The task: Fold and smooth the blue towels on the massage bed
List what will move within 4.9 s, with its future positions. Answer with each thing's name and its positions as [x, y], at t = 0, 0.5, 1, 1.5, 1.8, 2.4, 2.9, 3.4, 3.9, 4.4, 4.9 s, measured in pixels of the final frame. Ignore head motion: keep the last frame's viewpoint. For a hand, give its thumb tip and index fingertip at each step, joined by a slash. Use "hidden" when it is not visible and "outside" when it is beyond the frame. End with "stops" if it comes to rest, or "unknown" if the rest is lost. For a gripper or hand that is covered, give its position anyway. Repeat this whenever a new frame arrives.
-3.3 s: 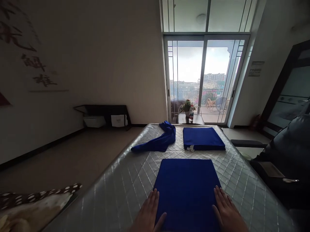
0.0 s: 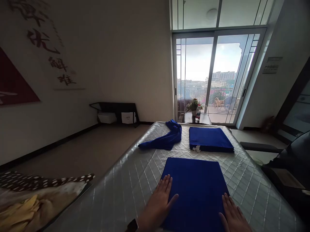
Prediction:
left hand: [176, 197]/[172, 178] [168, 197]/[164, 178] [170, 196]/[165, 180] [210, 196]/[205, 177] [205, 184]/[199, 170] [178, 170]/[170, 162] [177, 171]/[171, 162] [178, 171]/[171, 162] [215, 173]/[210, 163] [195, 165]/[189, 158] [179, 163]/[172, 157]
right hand: [220, 215]/[219, 200] [220, 217]/[220, 199] [213, 182]/[214, 172] [214, 183]/[215, 172] [214, 183]/[215, 173] [214, 183]/[215, 173] [210, 170]/[212, 163] stops

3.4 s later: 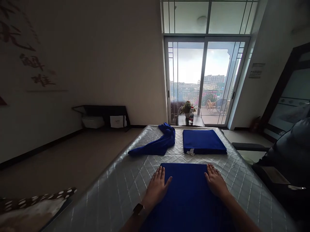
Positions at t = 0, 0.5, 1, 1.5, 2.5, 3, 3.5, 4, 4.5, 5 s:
left hand: [171, 177]/[164, 168] [209, 177]/[205, 167] [189, 170]/[183, 163] [172, 169]/[166, 162] [180, 166]/[172, 160] [210, 175]/[205, 166] [171, 169]/[167, 163] stops

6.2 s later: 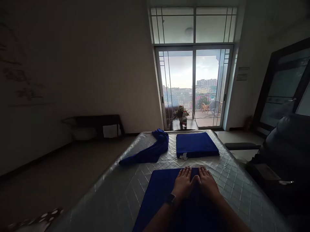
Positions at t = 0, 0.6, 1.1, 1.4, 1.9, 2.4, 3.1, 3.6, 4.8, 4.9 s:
left hand: [196, 176]/[192, 169] [165, 175]/[159, 169] [164, 175]/[158, 169] [164, 175]/[159, 169] [177, 174]/[170, 167] [183, 186]/[178, 176] [159, 186]/[153, 177] [159, 187]/[154, 177] [163, 185]/[158, 176] [163, 186]/[158, 176]
right hand: [198, 176]/[199, 168] [197, 176]/[199, 168] [199, 177]/[199, 168] [199, 186]/[201, 176] [199, 185]/[201, 175] [199, 185]/[201, 175] [199, 186]/[201, 175] [201, 196]/[202, 183] stops

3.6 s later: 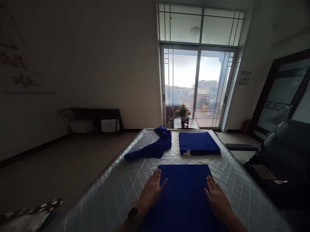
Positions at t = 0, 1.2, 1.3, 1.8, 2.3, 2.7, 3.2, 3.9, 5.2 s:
left hand: [166, 180]/[160, 171] [170, 179]/[164, 170] [170, 179]/[164, 170] [171, 179]/[164, 170] [171, 179]/[165, 171] [180, 174]/[172, 167] [204, 175]/[198, 167] [174, 171]/[168, 164] [201, 172]/[194, 165]
right hand: [205, 191]/[206, 179] [206, 190]/[206, 179] [206, 191]/[206, 180] [201, 175]/[202, 167] stops

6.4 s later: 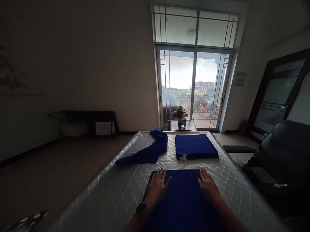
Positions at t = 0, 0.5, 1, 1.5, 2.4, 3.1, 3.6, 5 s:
left hand: [170, 178]/[166, 171] [162, 175]/[158, 169] [152, 172]/[155, 171] [152, 172]/[154, 172] [150, 170]/[153, 168] [160, 178]/[159, 170] [189, 183]/[187, 172] [169, 175]/[161, 169]
right hand: [199, 179]/[201, 171] [198, 180]/[200, 170] [203, 169]/[202, 168] [203, 169]/[202, 169] [204, 168]/[201, 167] [198, 179]/[199, 170] stops

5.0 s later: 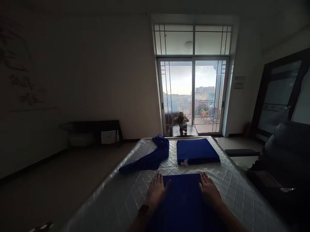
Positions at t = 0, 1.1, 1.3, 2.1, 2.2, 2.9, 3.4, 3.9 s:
left hand: [170, 180]/[162, 175] [168, 184]/[163, 176] [168, 184]/[163, 176] [168, 184]/[162, 176] [167, 184]/[162, 176] [201, 193]/[196, 181] [176, 188]/[173, 179] [163, 187]/[160, 178]

